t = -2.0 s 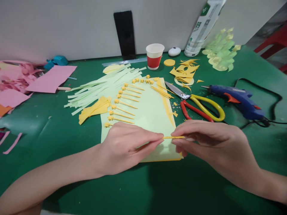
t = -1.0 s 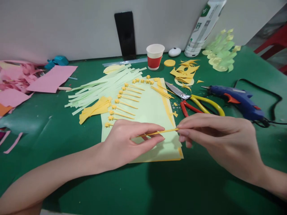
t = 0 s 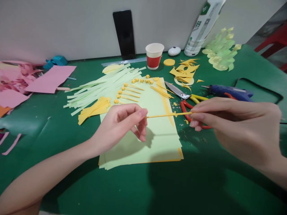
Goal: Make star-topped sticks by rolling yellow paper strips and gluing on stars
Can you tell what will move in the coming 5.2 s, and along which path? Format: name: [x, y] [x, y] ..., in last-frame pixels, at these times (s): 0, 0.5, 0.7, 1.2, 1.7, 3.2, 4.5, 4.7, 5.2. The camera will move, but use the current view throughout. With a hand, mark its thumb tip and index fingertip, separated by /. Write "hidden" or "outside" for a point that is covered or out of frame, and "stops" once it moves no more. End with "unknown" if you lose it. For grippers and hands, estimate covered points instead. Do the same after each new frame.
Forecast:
rolled yellow paper stick: [169, 115] [168, 125] [168, 123] [172, 126] [177, 114] [176, 127] [174, 128] [171, 128] [171, 130]
left hand: [151, 114]/[149, 128] [155, 127]/[155, 134] [154, 125]/[154, 133] [158, 128]/[159, 139] [149, 112]/[148, 122] [161, 130]/[159, 146] [156, 130]/[154, 139] [156, 130]/[153, 138] [155, 129]/[150, 140]
right hand: [192, 115]/[193, 117] [181, 125]/[181, 125] [182, 121]/[183, 122] [187, 126]/[187, 126] [196, 117]/[197, 116] [193, 125]/[193, 125] [191, 127]/[191, 127] [184, 128]/[184, 128] [186, 120]/[186, 122]

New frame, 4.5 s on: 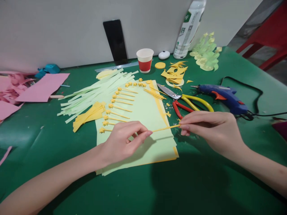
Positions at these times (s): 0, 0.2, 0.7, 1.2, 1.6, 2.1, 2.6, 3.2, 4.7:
rolled yellow paper stick: [165, 128] [163, 129] [163, 130] [164, 142] [167, 137] [169, 135] stops
left hand: [149, 132]/[147, 140] [149, 132]/[147, 140] [147, 131]/[144, 142] [153, 148]/[149, 146] [152, 145]/[150, 142] [140, 149]/[152, 144] [152, 145]/[151, 142] [156, 134]/[151, 156] [154, 133]/[149, 157]
right hand: [181, 126]/[181, 127] [175, 127]/[175, 128] [177, 120]/[177, 121] [176, 142]/[179, 152] [175, 140]/[176, 137] [179, 134]/[178, 133] [179, 137]/[181, 133] [189, 132]/[189, 137] [193, 134]/[188, 139]

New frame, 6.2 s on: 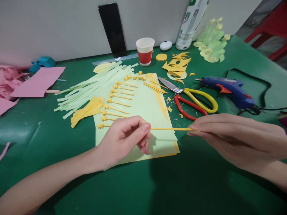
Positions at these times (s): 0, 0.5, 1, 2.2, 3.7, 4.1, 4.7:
rolled yellow paper stick: [170, 129] [170, 130] [171, 128] [167, 126] [171, 140] [167, 134] [163, 131]
left hand: [150, 126]/[147, 144] [151, 126]/[148, 144] [150, 127]/[153, 136] [150, 130]/[151, 132] [152, 144]/[159, 144] [154, 140]/[155, 142] [153, 135]/[153, 138]

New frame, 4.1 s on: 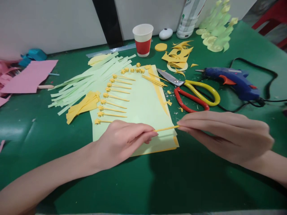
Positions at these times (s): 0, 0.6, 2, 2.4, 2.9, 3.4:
rolled yellow paper stick: [166, 128] [162, 126] [157, 133] [159, 134] [156, 133] [159, 134]
left hand: [153, 135]/[154, 137] [152, 130]/[152, 133] [160, 136]/[162, 140] [159, 137]/[160, 139] stops

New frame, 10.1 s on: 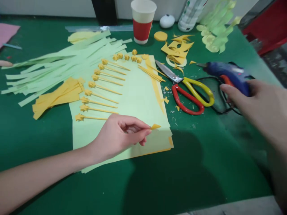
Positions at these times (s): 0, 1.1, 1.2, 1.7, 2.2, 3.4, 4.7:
rolled yellow paper stick: [153, 127] [160, 147] [161, 150] [162, 161] [163, 163] [158, 148] [145, 123]
blue hot glue gun: [228, 73] [229, 83] stops
left hand: [151, 132]/[152, 133] [150, 149]/[156, 151] [151, 153]/[156, 153] [150, 155]/[151, 159] [151, 152]/[147, 158] [153, 144]/[144, 150] [146, 117]/[134, 137]
right hand: [222, 87]/[230, 96] [159, 148]/[160, 149] [158, 151]/[162, 153] [159, 163]/[161, 165] [159, 164]/[163, 168] [156, 150]/[159, 153] [165, 139]/[166, 133]

